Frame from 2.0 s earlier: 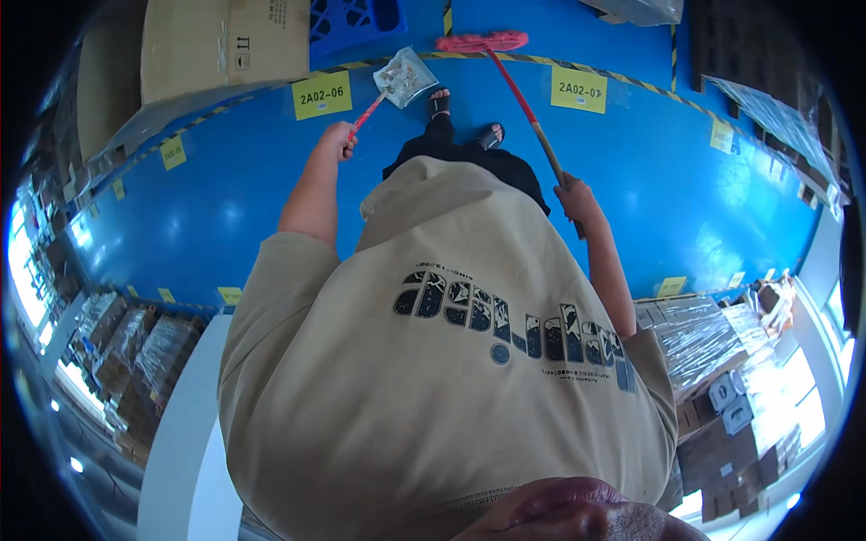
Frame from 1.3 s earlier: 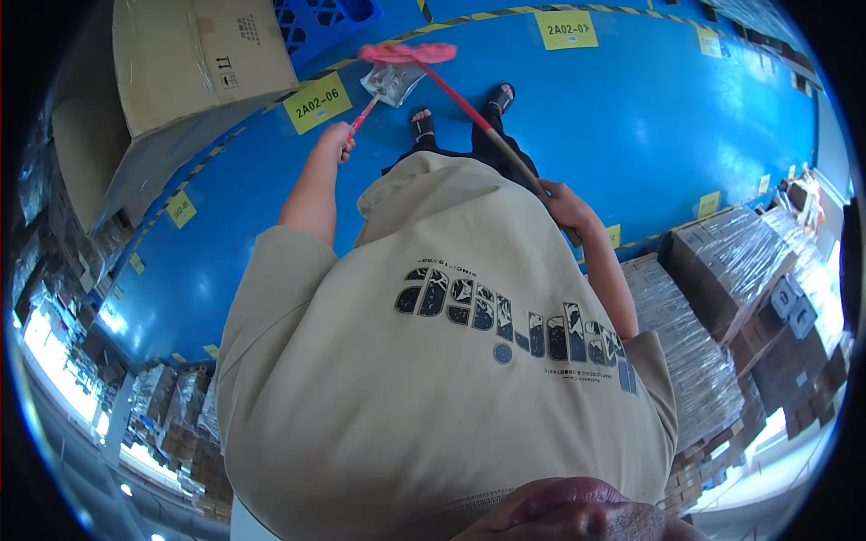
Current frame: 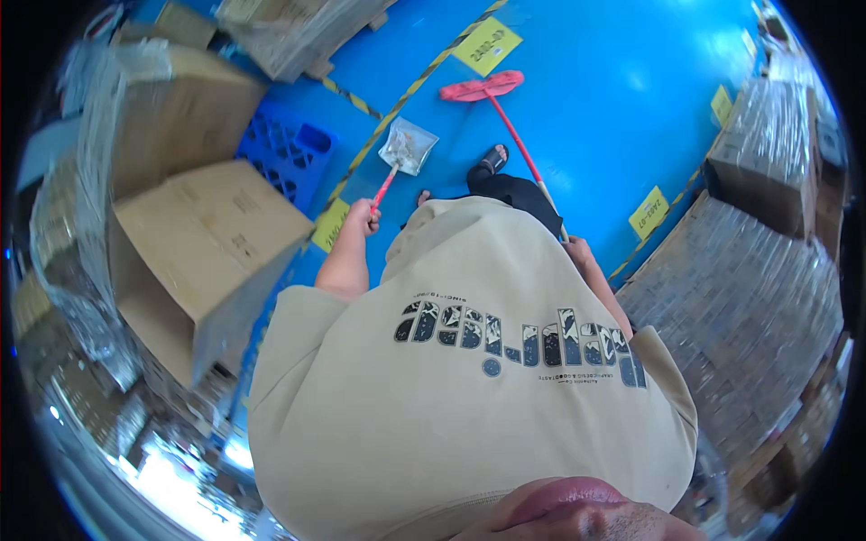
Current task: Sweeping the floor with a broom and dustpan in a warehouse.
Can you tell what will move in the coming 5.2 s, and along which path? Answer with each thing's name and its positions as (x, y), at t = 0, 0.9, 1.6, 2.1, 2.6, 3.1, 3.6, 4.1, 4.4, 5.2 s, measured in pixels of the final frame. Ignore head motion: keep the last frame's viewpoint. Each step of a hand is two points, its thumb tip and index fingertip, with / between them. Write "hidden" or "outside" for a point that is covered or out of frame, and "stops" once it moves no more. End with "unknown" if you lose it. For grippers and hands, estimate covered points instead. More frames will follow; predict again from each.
red broom: (510, 128) (546, 67) (501, 53) (506, 24) (457, 8) (421, 16) (481, 12) outside outside outside
metal dustpan with red handle: (406, 147) (464, 53) (465, 51) (462, 47) (427, 43) (404, 55) (393, 74) (401, 42) (411, 25) (448, 7)
left hand: (376, 202)/(376, 205) (416, 78)/(416, 80) (432, 62)/(433, 63) (415, 68)/(416, 70) (401, 86)/(401, 90) (403, 109)/(406, 110) (398, 126)/(400, 129) (385, 95)/(388, 98) (394, 73)/(395, 76) (412, 41)/(413, 46)
right hand: (562, 242)/(564, 239) (560, 145)/(562, 153) (568, 135)/(565, 149) (579, 104)/(576, 113) (547, 45)/(547, 48) (504, 19)/(497, 20) (574, 28)/(569, 25) (567, 39)/(566, 35) (529, 21)/(527, 25) (600, 47)/(599, 49)

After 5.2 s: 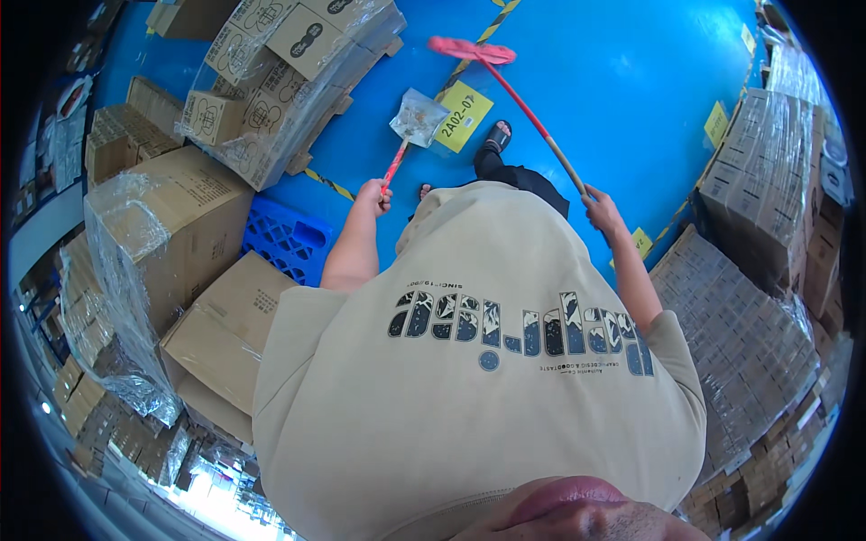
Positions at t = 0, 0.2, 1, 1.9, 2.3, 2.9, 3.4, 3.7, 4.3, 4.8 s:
red broom: (521, 104) (518, 95) (490, 143) (554, 96) (565, 55) outside outside outside outside outside
metal dustpan with red handle: (418, 120) (426, 117) (427, 122) (478, 68) (478, 15) outside outside outside outside outside
left hand: (385, 181)/(387, 185) (392, 170)/(394, 174) (395, 174)/(398, 177) (421, 124)/(423, 129) (437, 74)/(441, 79) (443, 17)/(447, 20) outside/(441, 1) outside outside outside
right hand: (584, 198)/(585, 188) (572, 184)/(573, 172) (579, 241)/(576, 228) (587, 210)/(588, 208) (602, 152)/(601, 158) (602, 36)/(600, 45) outside outside outside outside

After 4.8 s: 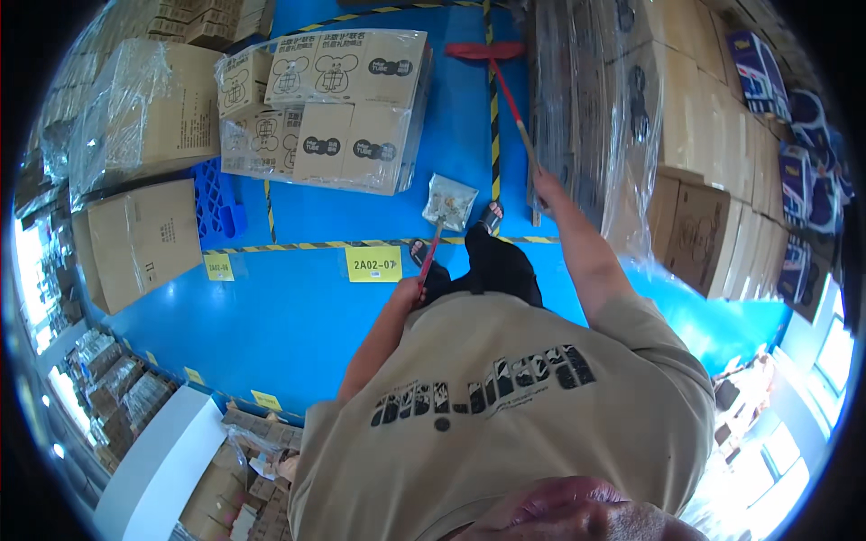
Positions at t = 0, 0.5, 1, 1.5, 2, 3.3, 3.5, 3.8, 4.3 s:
red broom: (507, 95) (492, 222) (487, 178) (510, 214) (525, 234) (511, 247) (494, 270) (505, 272) (484, 271)
metal dustpan with red handle: (448, 204) (424, 207) (418, 231) (423, 231) (436, 230) (434, 238) stops
left hand: (423, 274)/(424, 282) (408, 267)/(410, 275) (405, 277)/(409, 283) (414, 278)/(417, 282) stops
right hand: (536, 169)/(535, 163) (525, 321)/(532, 308) (537, 257)/(541, 245) (566, 298)/(566, 286) (570, 325)/(571, 312) (545, 334)/(545, 328) (549, 360)/(546, 354) (565, 371)/(557, 368) (547, 365)/(541, 360)

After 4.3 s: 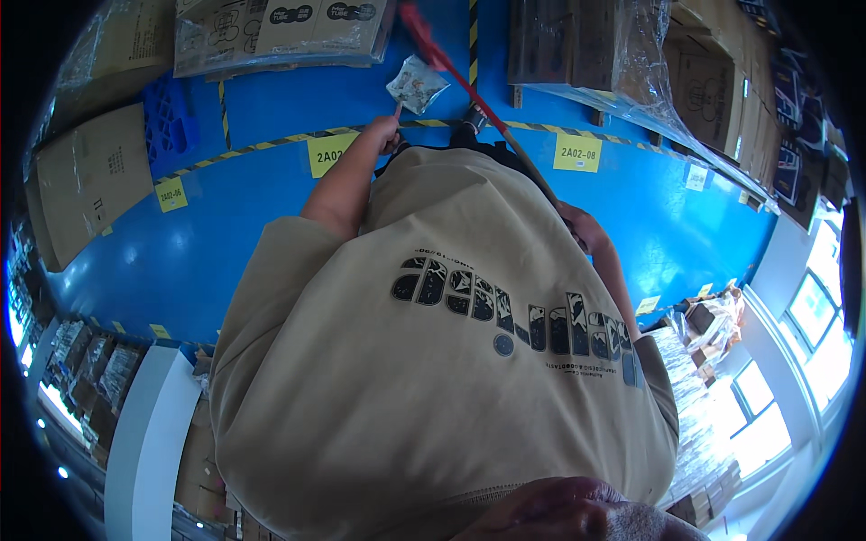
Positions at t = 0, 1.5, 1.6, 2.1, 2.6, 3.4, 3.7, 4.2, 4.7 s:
red broom: (480, 103) (515, 88) (513, 80) (494, 95) (506, 97) (506, 81) (505, 89) (491, 99) (499, 74)
left hand: (396, 126)/(402, 126) (398, 131)/(405, 131) (396, 132)/(404, 131) (400, 135)/(407, 129) (397, 133)/(403, 131) (398, 137)/(404, 137) (395, 136)/(400, 135) (394, 143)/(396, 146) (397, 147)/(399, 152)
right hand: (561, 206)/(551, 206) (579, 192)/(570, 193) (571, 180)/(561, 184) (567, 194)/(562, 199) (584, 218)/(573, 214) (554, 177)/(553, 166) (547, 178)/(549, 164) (546, 199)/(550, 183) (553, 159)/(556, 144)

